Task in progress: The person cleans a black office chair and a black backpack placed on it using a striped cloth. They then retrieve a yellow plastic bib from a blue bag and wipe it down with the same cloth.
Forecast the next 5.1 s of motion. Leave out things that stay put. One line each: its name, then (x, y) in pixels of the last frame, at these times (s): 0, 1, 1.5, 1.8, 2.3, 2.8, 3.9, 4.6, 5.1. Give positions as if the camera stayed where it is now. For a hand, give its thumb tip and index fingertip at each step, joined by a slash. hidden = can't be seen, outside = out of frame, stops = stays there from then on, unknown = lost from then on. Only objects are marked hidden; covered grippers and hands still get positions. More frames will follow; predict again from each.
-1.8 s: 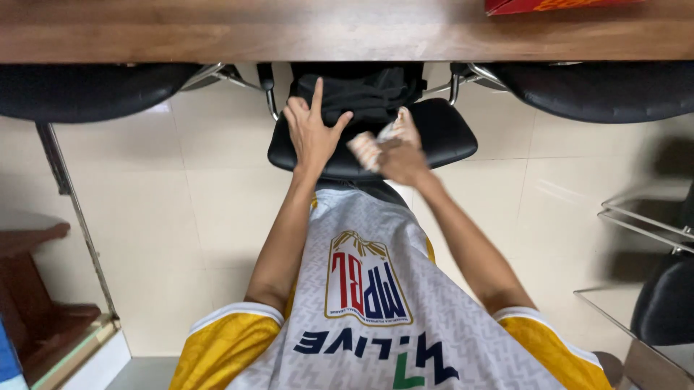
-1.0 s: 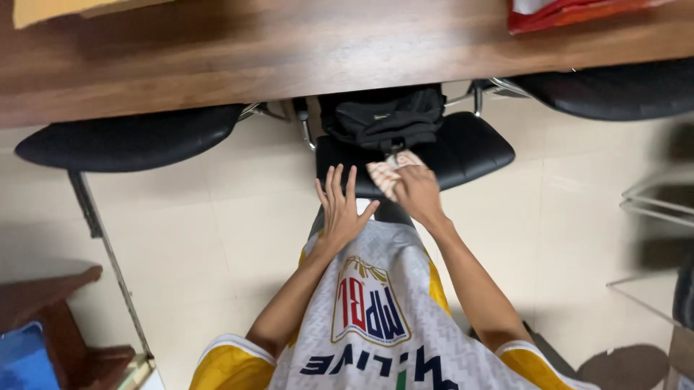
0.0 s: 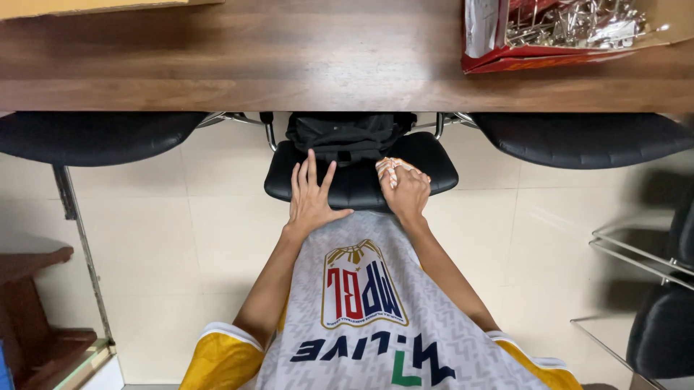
white and orange striped cloth: (393, 169) (390, 136) (390, 128) (391, 125) (406, 162) (519, 174) (527, 178) (527, 176) (476, 190)
black office chair with backpack: (361, 170) (352, 135) (354, 129) (358, 131) (375, 149) stops
black office chair: (583, 139) (583, 139) (583, 139) (583, 139) (583, 139) (583, 139) (552, 142) (559, 144) (562, 121)
left hand: (351, 213)/(334, 160) (344, 175)/(325, 117) (346, 165)/(328, 107) (346, 161)/(331, 103) (359, 169)/(356, 142) (479, 172)/(466, 149) (482, 147)/(452, 139) (484, 149)/(456, 137) (464, 150)/(443, 143)
right hand: (386, 173)/(394, 174) (383, 131)/(391, 133) (384, 125)/(393, 127) (386, 121)/(395, 124) (428, 158)/(419, 161) (563, 179)/(539, 168) (566, 158)/(533, 167) (559, 164)/(534, 177) (496, 165)/(475, 180)

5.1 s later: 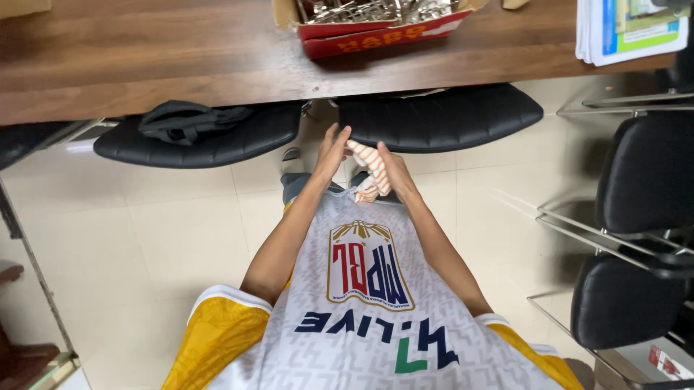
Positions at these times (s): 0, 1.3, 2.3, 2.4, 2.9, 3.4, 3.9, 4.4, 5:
white and orange striped cloth: (371, 171) (288, 134) (260, 134) (248, 138) (150, 119) (94, 103) (72, 83) (74, 115) (85, 105)
black office chair with backpack: (201, 139) (152, 104) (135, 80) stops
black office chair: (30, 143) (30, 143) (30, 143) (30, 143) (30, 143) (30, 143) (30, 112) (107, 126) (103, 111)
left hand: (348, 129)/(336, 123) (167, 125)/(172, 126) (231, 131)/(255, 134) (226, 126)/(256, 126) (148, 113)/(161, 101) (91, 105)/(93, 86) (95, 124)/(75, 93) (104, 154)/(97, 111) (96, 140)/(99, 118)
right hand: (385, 143)/(371, 161) (296, 108)/(296, 110) (280, 123)/(261, 124) (257, 126)/(250, 122) (138, 114)/(150, 94) (97, 119)/(99, 87) (92, 94)/(91, 79) (99, 148)/(90, 110) (116, 134)/(104, 113)

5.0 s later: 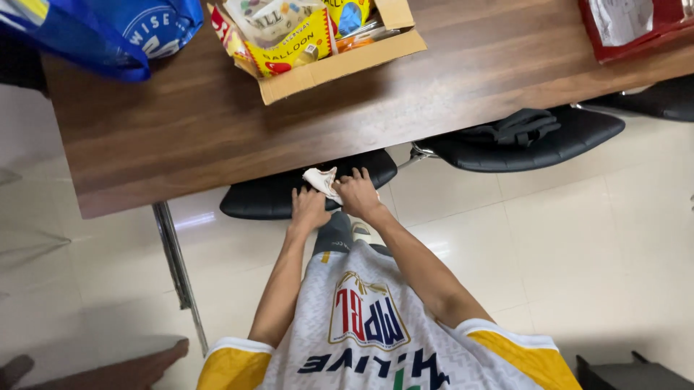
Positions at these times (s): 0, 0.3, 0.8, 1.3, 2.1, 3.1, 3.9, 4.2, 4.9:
white and orange striped cloth: (323, 183) (324, 186) (346, 232) (352, 251) (360, 282) (361, 172) (301, 169) (371, 163) (355, 199)
black office chair: (308, 186) (309, 184) (328, 211) (343, 216) (345, 239) (336, 239) stops
left hand: (325, 211)/(324, 192) (325, 215)/(325, 197) (345, 262)/(345, 240) (341, 279)/(349, 250) (350, 320)/(349, 287) (373, 257)/(359, 250) (362, 258)/(353, 253) (363, 258)/(354, 251) (305, 238)/(305, 233)
right hand: (347, 203)/(337, 187) (350, 204)/(339, 189) (367, 251)/(357, 233) (375, 274)/(362, 244) (367, 301)/(370, 286) (361, 195)/(372, 178) (313, 191)/(314, 181) (369, 180)/(379, 163) (351, 223)/(358, 203)

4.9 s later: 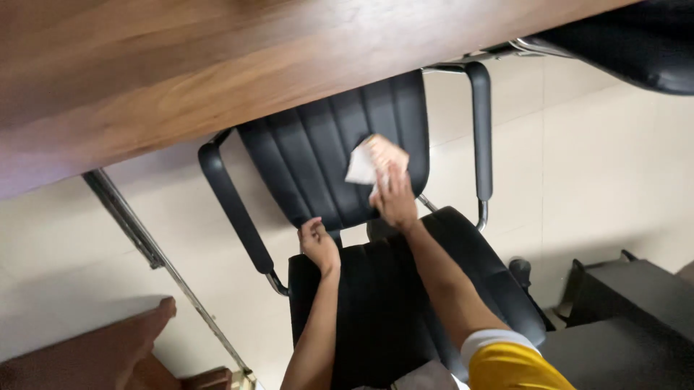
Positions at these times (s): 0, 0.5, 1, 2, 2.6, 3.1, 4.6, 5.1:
white and orange striped cloth: (375, 163) (348, 201) (450, 192) (445, 156) (438, 194) (447, 206) (252, 137) (240, 94)
left hand: (318, 225)/(318, 219) (333, 222)/(330, 214) (431, 202)/(424, 194) (372, 198)/(372, 188) (376, 210)/(376, 206) (428, 205)/(425, 195) (240, 147)/(222, 140) (242, 105)/(230, 88)
right hand: (373, 195)/(380, 169) (372, 219)/(359, 206) (470, 197)/(475, 185) (438, 188)/(433, 161) (414, 214)/(418, 201) (453, 210)/(467, 201) (272, 150)/(281, 129) (240, 93)/(247, 95)

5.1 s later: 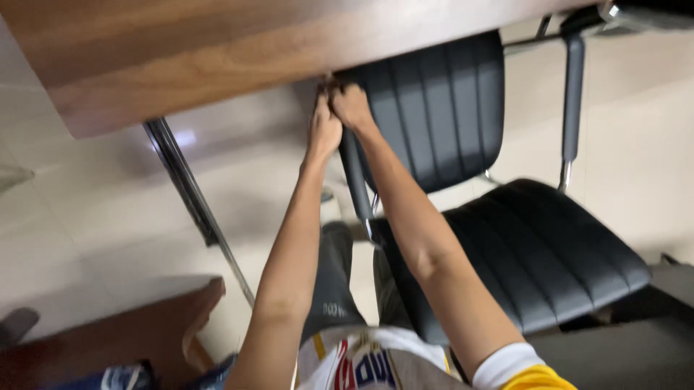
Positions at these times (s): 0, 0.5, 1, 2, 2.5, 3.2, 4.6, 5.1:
white and orange striped cloth: (329, 85) (356, 157) (366, 206) (524, 180) (502, 182) (491, 181) (559, 270) (547, 281)
black office chair: (461, 186) (461, 186) (461, 186) (461, 186) (461, 186) (461, 186) (479, 227) (470, 240)
left hand: (333, 96)/(320, 78) (361, 188)/(344, 167) (365, 230)/(364, 228) (495, 307)/(480, 244) (505, 312)/(489, 249) (460, 304)/(436, 255) (421, 292)/(420, 278) (371, 308)/(367, 299)
right hand: (329, 83)/(333, 84) (356, 172)/(359, 159) (362, 225)/(373, 226) (507, 192)/(512, 172) (491, 203)/(487, 183) (467, 196)/(486, 174) (563, 266)/(585, 260) (542, 277)/(531, 270)

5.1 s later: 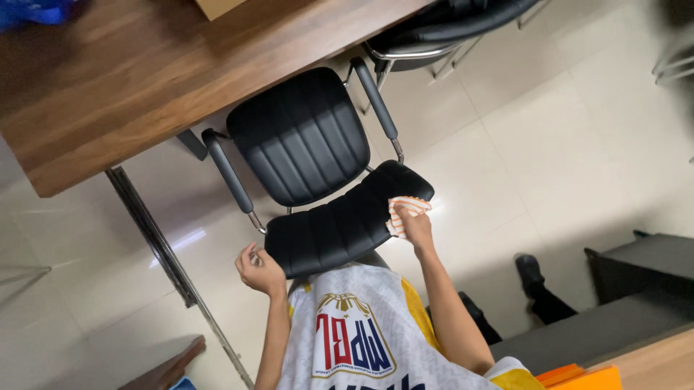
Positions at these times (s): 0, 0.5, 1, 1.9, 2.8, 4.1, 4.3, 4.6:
white and orange striped cloth: (406, 213) (389, 205) (321, 190) (286, 138) (287, 132) (387, 119) (390, 121) (395, 124)
black office chair with backpack: (455, 24) (455, 24) (455, 24) (455, 24) (455, 24) (394, 62) stops
black office chair: (323, 182) (309, 188) (247, 180) (219, 145) (214, 144) (173, 194) stops
left hand: (258, 251)/(254, 244) (236, 250)/(236, 244) (187, 230)/(185, 224) (186, 165)/(188, 172) (178, 160)/(180, 166) (337, 105)/(317, 97) (331, 107)/(317, 100) (317, 103)/(312, 97)
right hand: (398, 208)/(395, 209) (382, 199)/(379, 201) (313, 181)/(318, 181) (284, 131)/(290, 122) (284, 126)/(294, 123) (402, 75)/(393, 95) (397, 79)/(394, 95) (384, 89)/(392, 107)

